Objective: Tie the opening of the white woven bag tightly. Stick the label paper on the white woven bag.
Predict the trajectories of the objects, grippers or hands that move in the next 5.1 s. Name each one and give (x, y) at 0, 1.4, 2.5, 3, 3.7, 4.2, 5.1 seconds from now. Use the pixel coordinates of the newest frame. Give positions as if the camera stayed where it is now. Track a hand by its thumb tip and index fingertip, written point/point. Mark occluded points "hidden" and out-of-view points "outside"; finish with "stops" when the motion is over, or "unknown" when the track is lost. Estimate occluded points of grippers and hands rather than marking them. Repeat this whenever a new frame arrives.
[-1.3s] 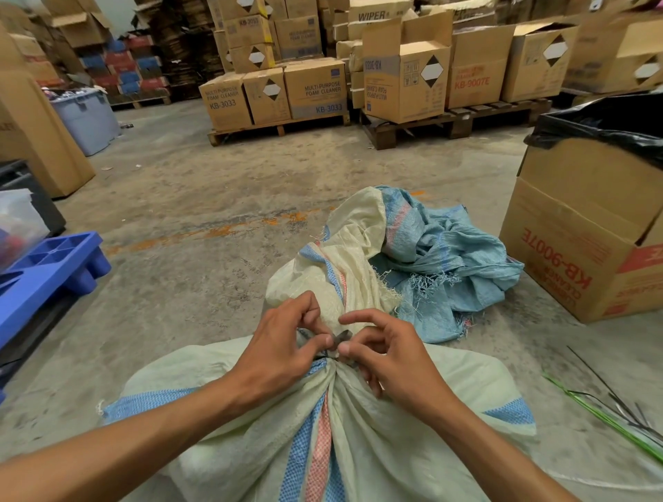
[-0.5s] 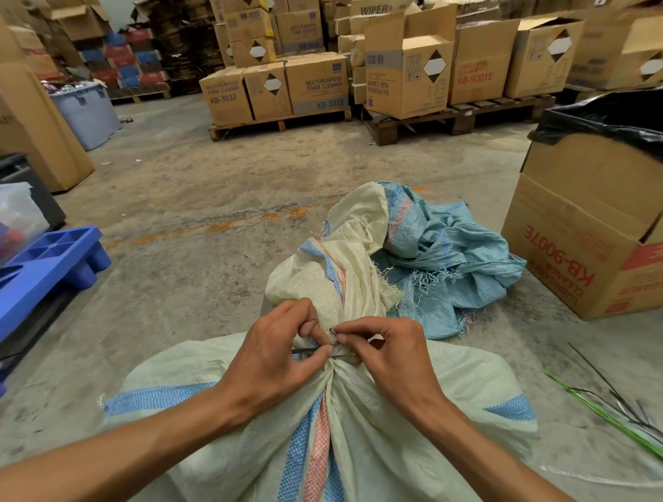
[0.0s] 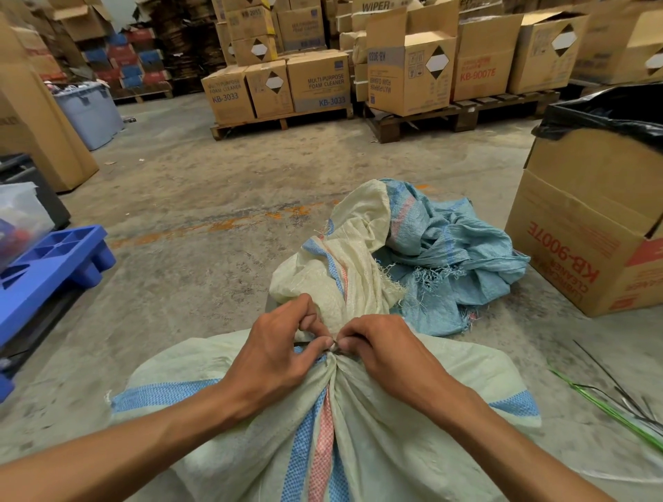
white woven bag: (329, 385) (326, 393) (220, 342) (235, 384) (266, 322) stops
white label paper: hidden hidden hidden hidden (398, 324) (398, 324) (405, 285)
black tie strap: (333, 347) (327, 348) (232, 320) stops
left hand: (330, 338)/(307, 334) (290, 346)/(289, 350) (179, 270)/(201, 262) (226, 356)/(242, 310) (383, 307)/(385, 305) (386, 319)/(391, 314) (389, 262)/(387, 272)
right hand: (339, 338)/(336, 348) (354, 339)/(357, 350) (268, 262)/(245, 252) (281, 353)/(298, 336) (408, 324)/(404, 316) (406, 325)/(403, 316) (407, 282)/(411, 276)

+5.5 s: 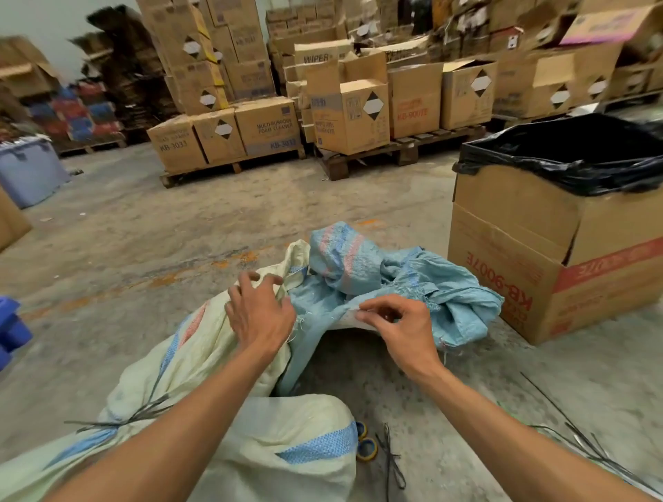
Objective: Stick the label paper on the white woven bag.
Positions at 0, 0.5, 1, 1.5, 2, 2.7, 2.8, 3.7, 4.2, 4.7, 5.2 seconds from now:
blue woven bag: (388, 285) (406, 277) (408, 292) (402, 294) (396, 293) (400, 295) (401, 292) (401, 287) (394, 280) (394, 287) (400, 285)
white label paper: (352, 321) (365, 316) (355, 333) (347, 333) (346, 331) (353, 338) (355, 335) (358, 305) (355, 303) (360, 314) (359, 314)
left hand: (286, 295)/(281, 281) (356, 292)/(354, 315) (354, 302)/(350, 320) (354, 298)/(344, 310) (346, 289)/(332, 310) (369, 297)/(358, 310) (384, 304)/(371, 305) (370, 274)/(360, 279) (357, 267)/(351, 270) (355, 272)/(348, 277) (377, 258)/(361, 276)
right hand: (356, 315)/(359, 309) (362, 296)/(363, 291) (361, 314)/(361, 310) (365, 322)/(365, 321) (361, 328)/(360, 334) (378, 329)/(378, 323) (380, 327)/(382, 322) (384, 312)/(388, 322) (385, 308)/(388, 324) (395, 316)/(397, 320) (372, 309)/(370, 306)

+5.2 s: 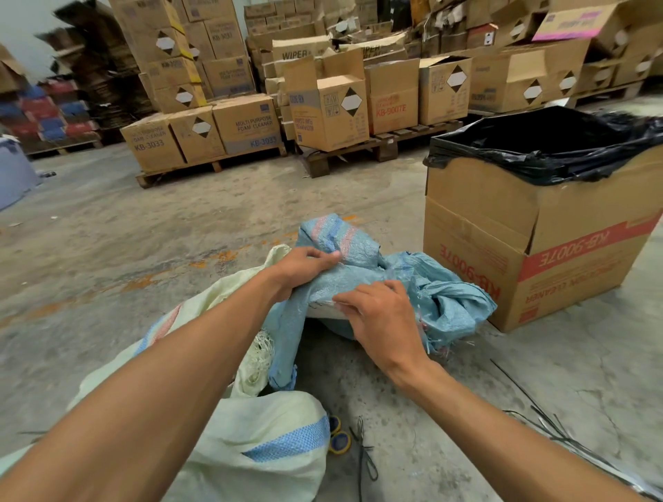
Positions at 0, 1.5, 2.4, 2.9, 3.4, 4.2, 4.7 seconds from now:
blue woven bag: (373, 279) (375, 280) (372, 312) (362, 309) (361, 303) (349, 297) (351, 292)
white label paper: (325, 309) (348, 308) (366, 295) (348, 314) (343, 313) (350, 313) (362, 311)
left hand: (345, 253)/(330, 271) (336, 254)/(318, 262) (299, 277)/(309, 282) (322, 274)/(326, 289) (308, 284)/(311, 282) (308, 266)/(308, 265) (320, 292)/(300, 280)
right hand: (339, 303)/(336, 301) (365, 297)/(366, 296) (383, 259)/(381, 235) (328, 289)/(316, 278) (334, 302)/(329, 309) (359, 308)/(345, 302) (369, 311)/(359, 323)

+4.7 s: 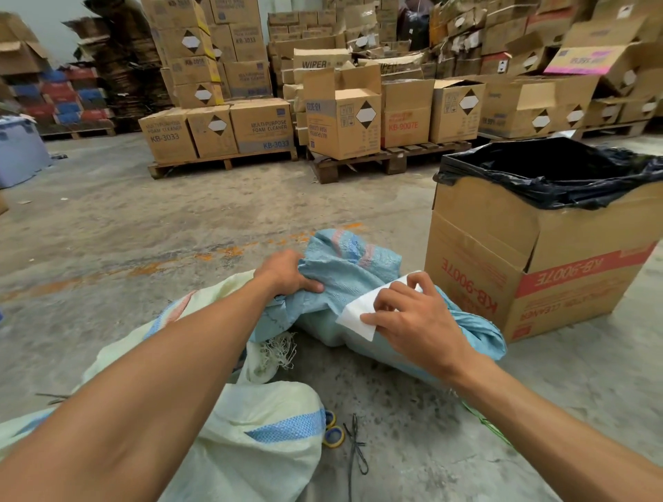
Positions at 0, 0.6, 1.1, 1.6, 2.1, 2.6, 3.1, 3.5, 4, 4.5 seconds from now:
blue woven bag: (357, 292) (358, 322) (345, 333) stops
white label paper: (370, 308) (387, 308) (351, 276) (237, 375) outside outside (181, 487) (203, 481) (205, 481) (209, 479)
left hand: (328, 290)/(309, 278) (286, 290)/(277, 288) (307, 274)/(315, 302) (189, 375)/(189, 340) (129, 487)/(136, 431) outside/(121, 462) outside/(115, 426) outside/(113, 413) outside/(164, 448) outside/(167, 427)
right hand: (376, 309)/(366, 320) (398, 288)/(400, 282) (377, 290)/(385, 272) (268, 350)/(308, 323) (163, 496)/outside (167, 459)/(188, 487) (190, 430)/(209, 455) (197, 427)/(206, 438) (206, 423)/(216, 439) (207, 414)/(231, 421)

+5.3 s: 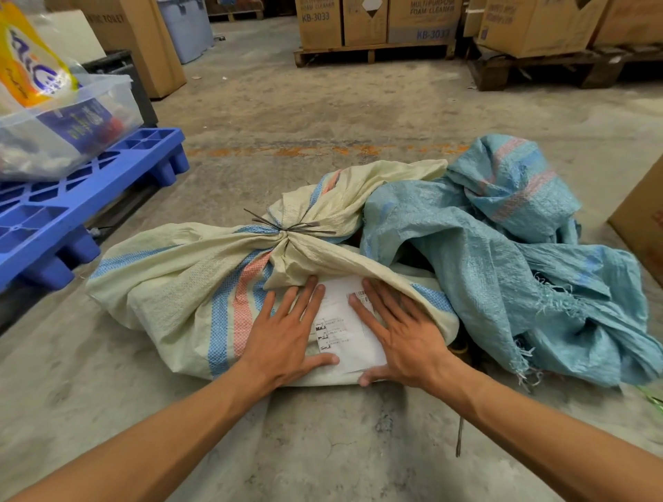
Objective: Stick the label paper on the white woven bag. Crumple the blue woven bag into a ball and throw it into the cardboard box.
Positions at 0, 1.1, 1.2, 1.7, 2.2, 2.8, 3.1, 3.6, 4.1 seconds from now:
blue woven bag: (502, 254) (502, 254) (502, 254) (502, 254) (506, 264) (569, 108) (499, 186) (511, 201) (506, 112)
left hand: (338, 351)/(315, 286) (334, 312)/(325, 303) (341, 294)/(342, 292) (485, 198)/(465, 209) (510, 158)/(503, 146) outside outside/(528, 41) (454, 99)/(452, 87) outside
right hand: (355, 384)/(364, 306) (382, 326)/(358, 312) (400, 304)/(376, 303) (574, 253)/(618, 240) (614, 267)/(630, 267) outside outside/(659, 167) outside outside

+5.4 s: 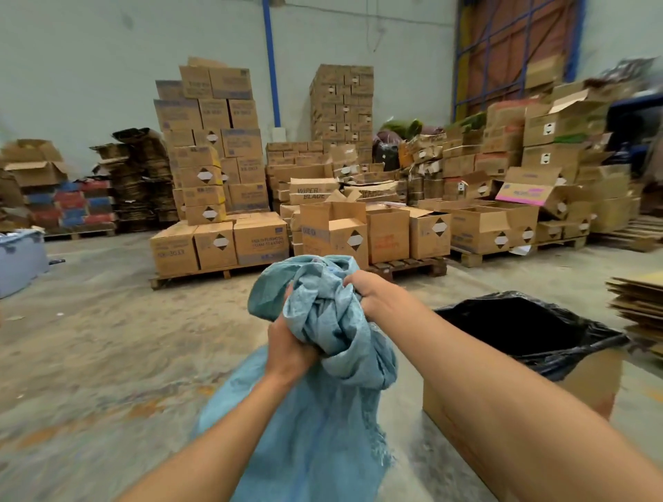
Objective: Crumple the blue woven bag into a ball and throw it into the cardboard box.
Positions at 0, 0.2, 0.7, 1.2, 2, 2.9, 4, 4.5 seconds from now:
blue woven bag: (311, 378) (303, 369) (310, 365) (342, 344) (357, 338) (352, 340) (331, 342) (321, 353)
left hand: (331, 332)/(311, 296) (294, 309)/(293, 303) (331, 320)/(326, 288) (371, 364)/(332, 276) (335, 317)/(323, 290) (370, 380)/(319, 297) (298, 328)/(306, 321) (314, 322)/(325, 310)
right hand: (344, 288)/(329, 286) (338, 276)/(361, 283) (338, 327)/(340, 258) (386, 280)/(397, 284) (379, 306)/(386, 322) (386, 299)/(390, 297) (373, 367)/(357, 271) (370, 373)/(346, 269)

